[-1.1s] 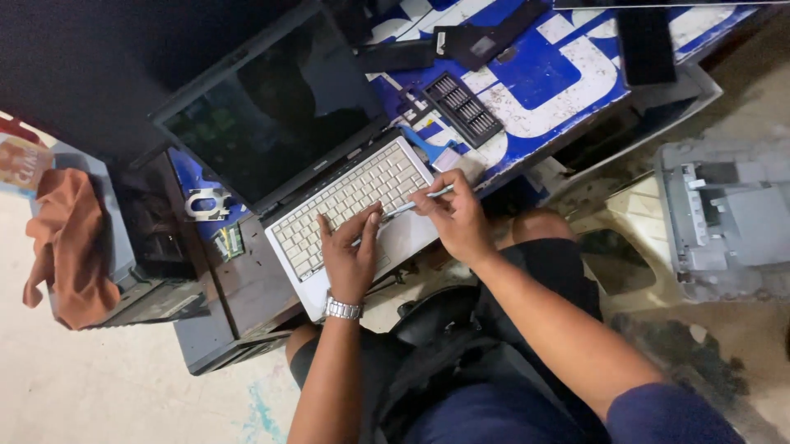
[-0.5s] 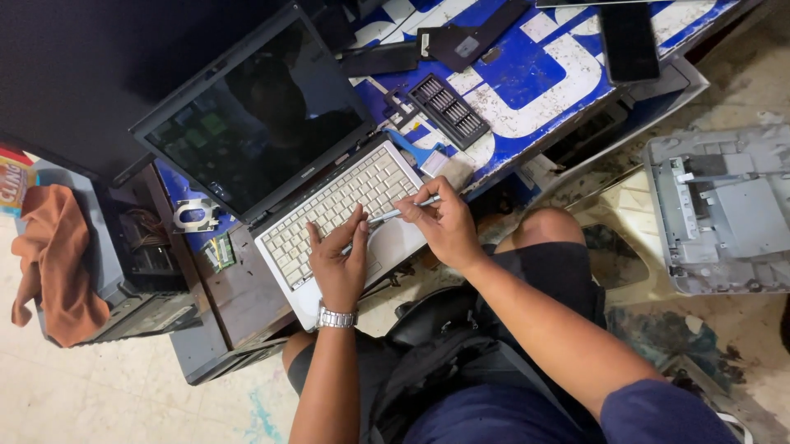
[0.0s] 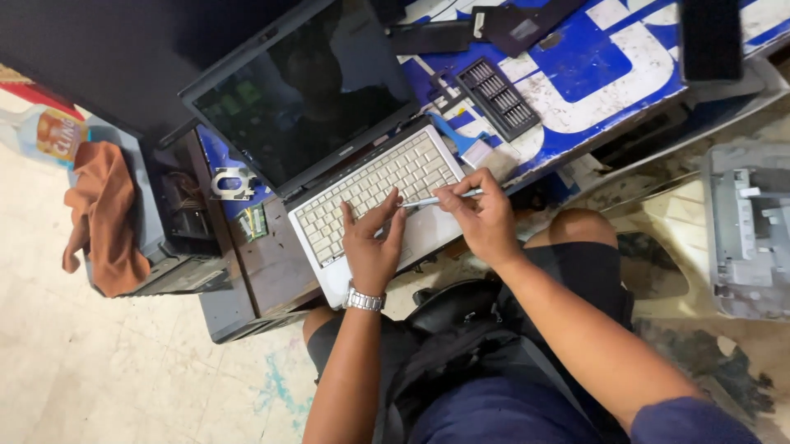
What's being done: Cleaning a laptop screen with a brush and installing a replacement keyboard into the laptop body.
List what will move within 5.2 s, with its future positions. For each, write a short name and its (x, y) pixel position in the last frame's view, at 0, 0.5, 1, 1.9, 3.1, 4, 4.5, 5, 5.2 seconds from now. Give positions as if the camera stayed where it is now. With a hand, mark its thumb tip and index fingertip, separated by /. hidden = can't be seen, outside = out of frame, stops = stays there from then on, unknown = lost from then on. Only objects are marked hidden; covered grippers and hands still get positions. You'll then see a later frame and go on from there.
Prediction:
silver precision screwdriver: (442, 199) (529, 120) (558, 81) (545, 86) (545, 86) (561, 55) (497, 16) (469, 31) (471, 28)
left hand: (404, 209)/(398, 190) (412, 210)/(403, 191) (441, 214)/(411, 169) (464, 261)/(411, 177) (437, 295)/(405, 225) stops
right hand: (439, 192)/(457, 193) (514, 107)/(537, 120) (550, 83)/(562, 83) (555, 83)/(566, 83) (453, 137)/(447, 115) (581, 74)/(574, 66) (494, 19)/(501, 10) (467, 22)/(471, 22) (471, 18)/(474, 16)

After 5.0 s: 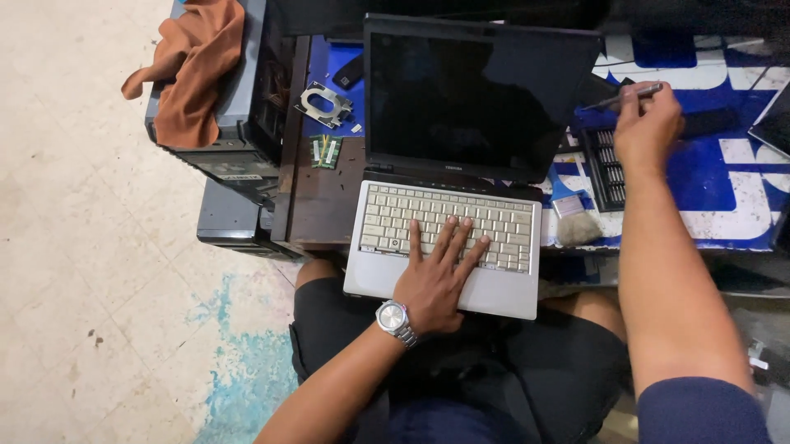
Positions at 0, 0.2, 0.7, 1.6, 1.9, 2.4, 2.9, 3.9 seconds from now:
silver precision screwdriver: (625, 97) (626, 95) (599, 160) (517, 220) (517, 221) (522, 218) (500, 226) (489, 236)
left hand: (462, 315)/(487, 238) (463, 314)/(487, 237) (490, 316)/(498, 229) (464, 238)/(463, 223) (463, 230)/(463, 221) (455, 224)/(456, 215) (445, 211)/(447, 213) (447, 214)/(446, 216)
right hand: (629, 89)/(632, 91) (634, 87)/(637, 87) (617, 156)/(613, 158) (530, 212)/(526, 214) (530, 215)/(525, 214) (539, 220)/(536, 217) (508, 234)/(507, 229) (484, 248)/(482, 223)

